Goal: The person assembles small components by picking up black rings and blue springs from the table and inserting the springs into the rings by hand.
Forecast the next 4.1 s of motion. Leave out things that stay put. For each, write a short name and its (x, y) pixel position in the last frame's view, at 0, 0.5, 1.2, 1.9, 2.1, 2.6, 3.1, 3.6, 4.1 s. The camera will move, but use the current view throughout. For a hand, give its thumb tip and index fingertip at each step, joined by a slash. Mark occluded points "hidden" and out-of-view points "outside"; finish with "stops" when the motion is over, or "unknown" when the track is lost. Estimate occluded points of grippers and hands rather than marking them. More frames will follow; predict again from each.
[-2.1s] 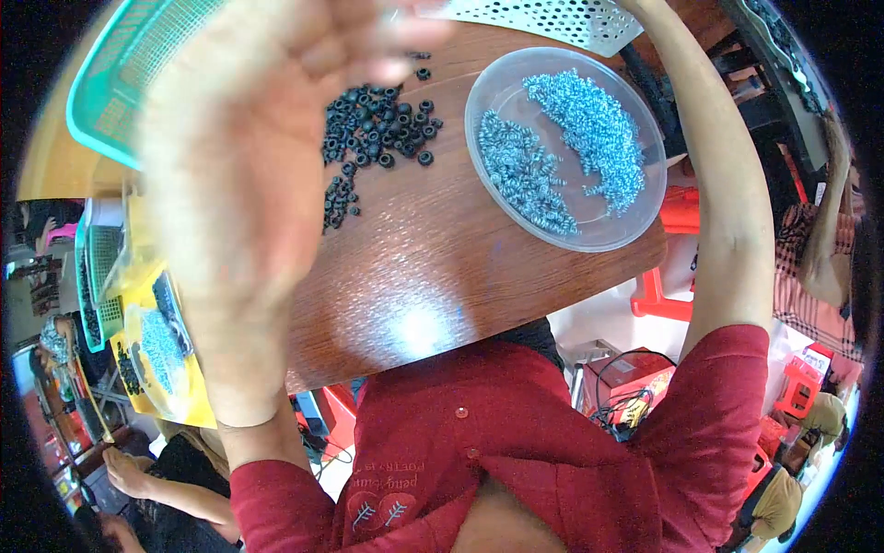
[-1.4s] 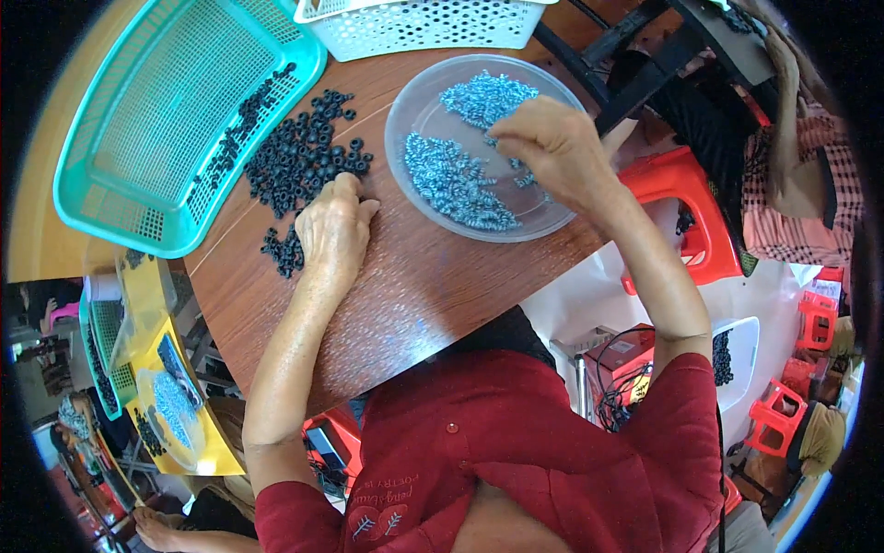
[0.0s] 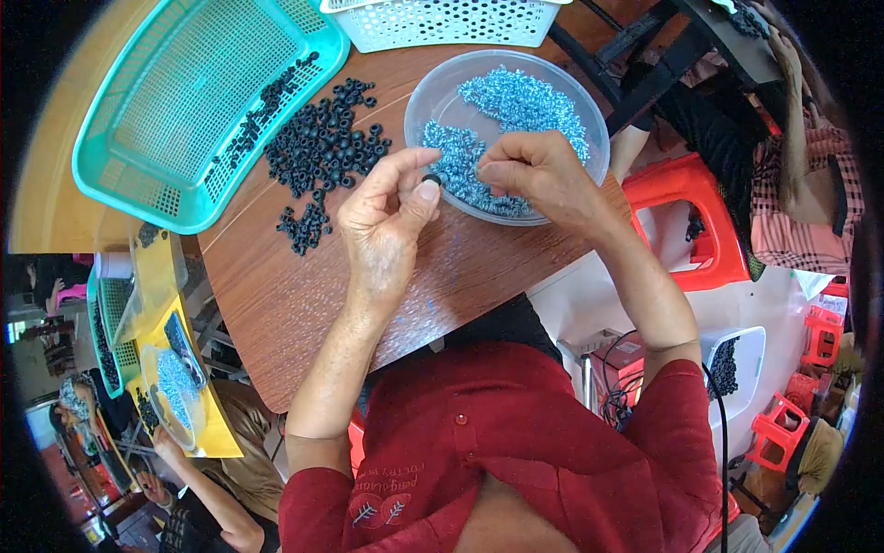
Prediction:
black plastic ring: (431, 181) (417, 201) (425, 226) (407, 230) (398, 238) (391, 256) (385, 263) (359, 265) (362, 267)
small blue spring: hidden hidden hidden (438, 219) (414, 243) hidden hidden hidden hidden
left hand: (436, 189)/(434, 165) (416, 202)/(418, 188) (423, 230)/(423, 216) (399, 236)/(408, 216) (390, 248)/(397, 227) (392, 265)/(388, 242) (374, 269)/(385, 256) (353, 269)/(361, 264) (355, 268)/(366, 264)
right hand: (487, 173)/(488, 179) (511, 147)/(513, 151) (511, 148)/(509, 147) (452, 225)/(453, 218) (426, 249)/(426, 243) (406, 258)/(413, 256) (394, 260)/(403, 259) (378, 162)/(372, 153) (370, 189)/(362, 185)

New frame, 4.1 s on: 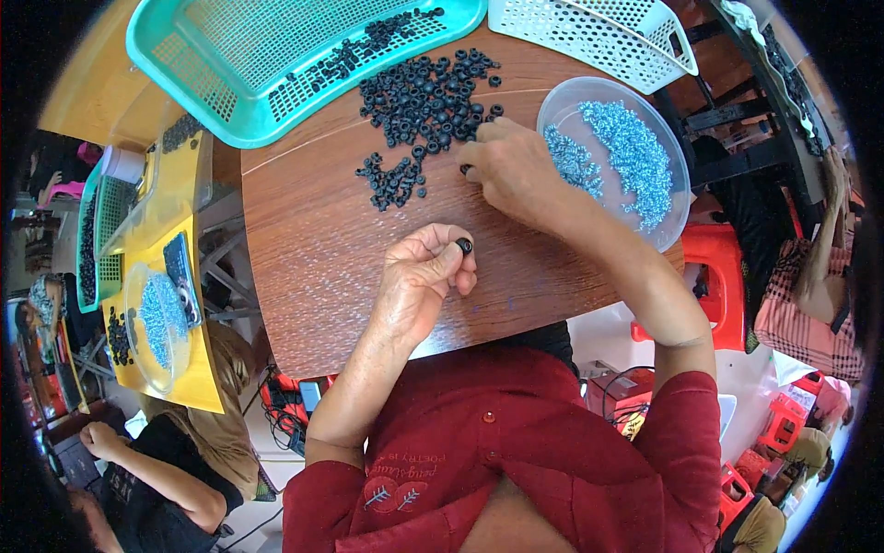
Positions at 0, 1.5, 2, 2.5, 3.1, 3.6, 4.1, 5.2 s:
black plastic ring: (463, 246) (459, 242) (474, 249) (486, 250) (505, 255) (511, 257) (523, 266) (529, 257)
small black plastic plunger: hidden hidden (484, 249) (506, 254) (517, 258) (523, 262) hidden hidden
left hand: (456, 245)/(465, 244) (450, 245)/(461, 239) (465, 252)/(474, 238) (478, 255)/(485, 242) (495, 259)/(500, 247) (504, 261)/(508, 248) (513, 264)/(516, 253) (517, 260)/(527, 266)
right hand: (476, 168)/(469, 161) (507, 164)/(500, 157) (492, 251)/(488, 241) (512, 262)/(511, 248) (523, 268)/(531, 254) (533, 266)/(535, 256) (533, 266)/(535, 255) (525, 276)/(544, 253)

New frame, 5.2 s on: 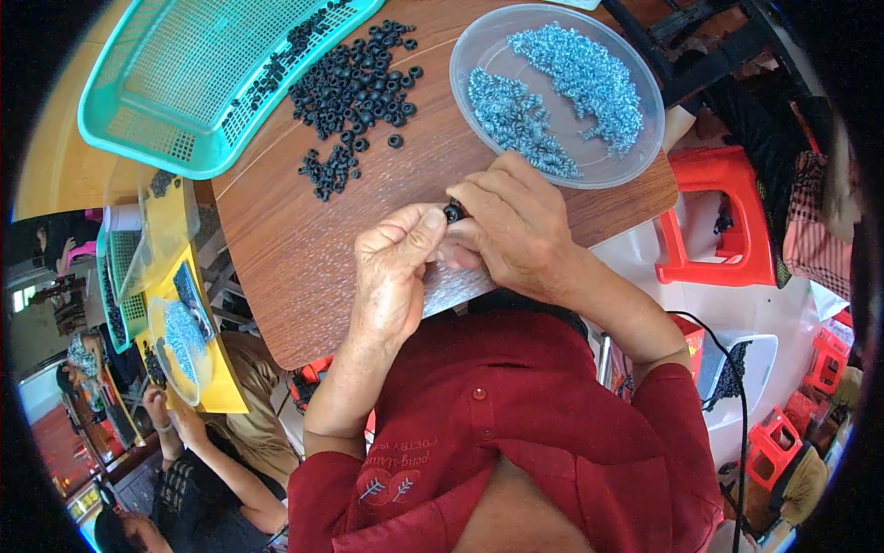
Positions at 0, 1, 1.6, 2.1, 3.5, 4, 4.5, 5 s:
black plastic ring: (453, 212) (506, 21) hidden hidden hidden hidden hidden hidden
black plastic ring: (395, 141) (395, 141) hidden hidden hidden hidden hidden (499, 248)
left hand: (436, 217)/(456, 222) (383, 172)/(379, 159) (410, 147)/(396, 142) (407, 222)/(408, 206) (557, 280)/(546, 222) (552, 262)/(545, 219) (574, 291)/(565, 246) (552, 279)/(550, 253)
right hand: (458, 233)/(464, 203) (509, 41)/(513, 24) outside (432, 215)/(475, 197) (578, 327)/(600, 318) (567, 277)/(580, 282) (583, 292)/(601, 289) (581, 289)/(593, 282)

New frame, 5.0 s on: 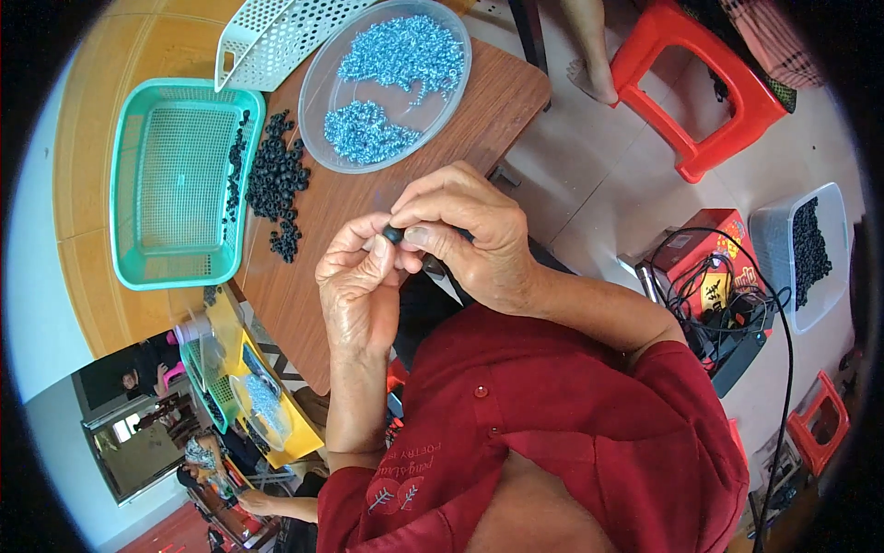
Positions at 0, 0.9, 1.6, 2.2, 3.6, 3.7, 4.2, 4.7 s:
black plastic ring: (392, 234) (367, 209) (409, 214) (384, 219) (386, 236) (388, 234) (358, 226) (385, 208)
left hand: (379, 242)/(384, 221) (384, 217)/(394, 194) (394, 218)/(403, 196) (356, 224)/(362, 198) (361, 238)/(368, 230) (368, 237)/(374, 226) (358, 228)/(366, 220) (372, 215)/(381, 193)
right hand: (416, 236)/(407, 226) (396, 218)/(400, 209) (434, 208)/(420, 189) (387, 225)/(374, 206) (417, 82)/(400, 81) (411, 96)/(412, 92) (379, 114)/(382, 103) (391, 132)/(389, 128)

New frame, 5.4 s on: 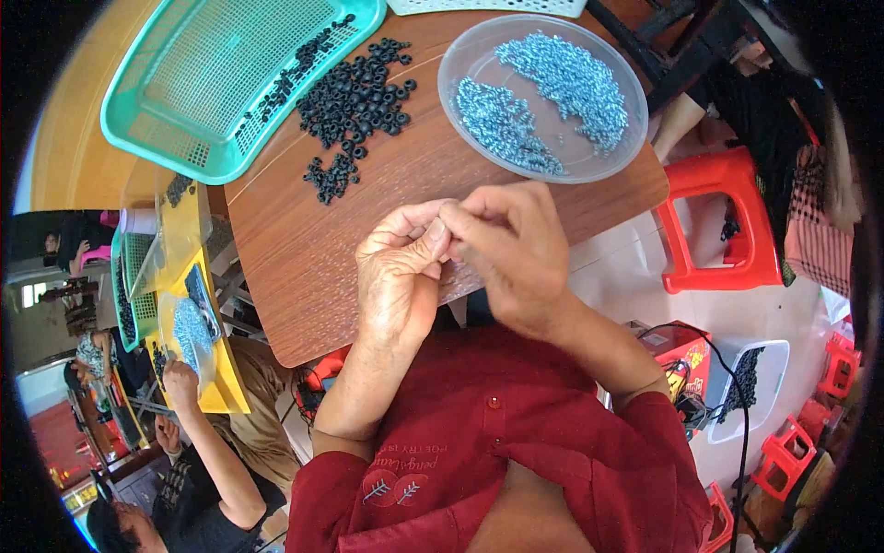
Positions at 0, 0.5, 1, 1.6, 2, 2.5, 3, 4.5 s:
black plastic ring: (445, 219) (394, 220) (381, 221) (365, 223) (364, 219) (378, 235) (402, 237) (429, 250)
small black plastic plunger: hidden hidden hidden hidden (383, 182) (385, 228) (407, 232) hidden
left hand: (441, 225)/(446, 206) (384, 229)/(394, 215) (371, 228)/(382, 216) (355, 230)/(365, 218) (354, 225)/(364, 213) (366, 240)/(377, 227) (391, 245)/(400, 229) (425, 253)/(427, 237)
right hand: (470, 242)/(451, 217) (412, 172)/(401, 151) (395, 151)/(391, 134) (390, 145)/(383, 139) (388, 188)/(388, 176) (398, 235)/(391, 225) (423, 237)/(405, 222) (448, 249)/(432, 238)

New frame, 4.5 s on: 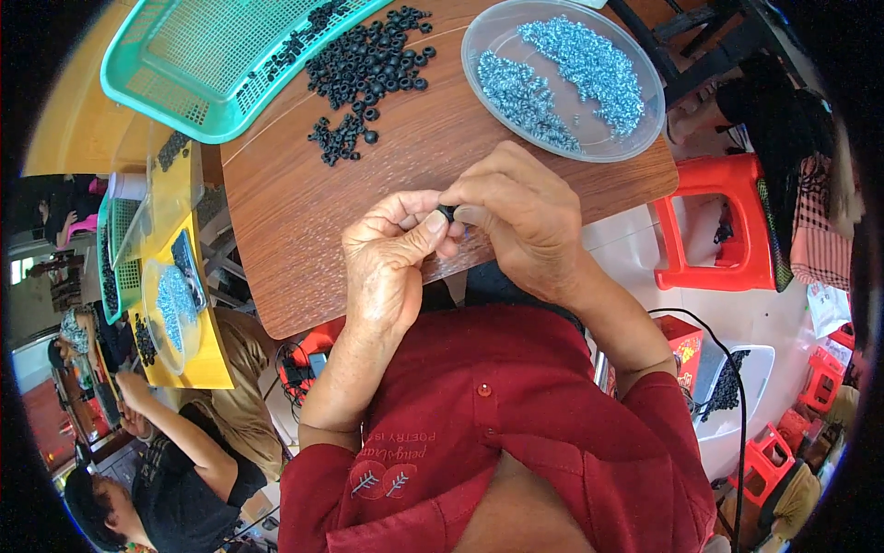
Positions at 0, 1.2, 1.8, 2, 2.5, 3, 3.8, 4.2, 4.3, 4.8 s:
black plastic ring: (445, 213) hidden hidden (494, 214) (473, 218) (456, 205) (493, 211) (510, 215) (511, 221) hidden
left hand: (439, 216)/(441, 201) (437, 218)/(442, 194) (460, 212)/(459, 202) (470, 214)/(480, 209) (455, 220)/(471, 215) (447, 213)/(455, 201) (447, 202)/(452, 188) (498, 201)/(496, 197) (506, 212)/(503, 205) (527, 229)/(514, 208)
right hand: (465, 213)/(453, 197) (487, 267)/(518, 242) (469, 248)/(488, 229) (487, 238)/(507, 201) (471, 241)/(485, 208) (456, 229)/(464, 195) (470, 232)/(484, 216) (508, 218)/(527, 217) (506, 225)/(527, 221) (522, 242)/(537, 225)

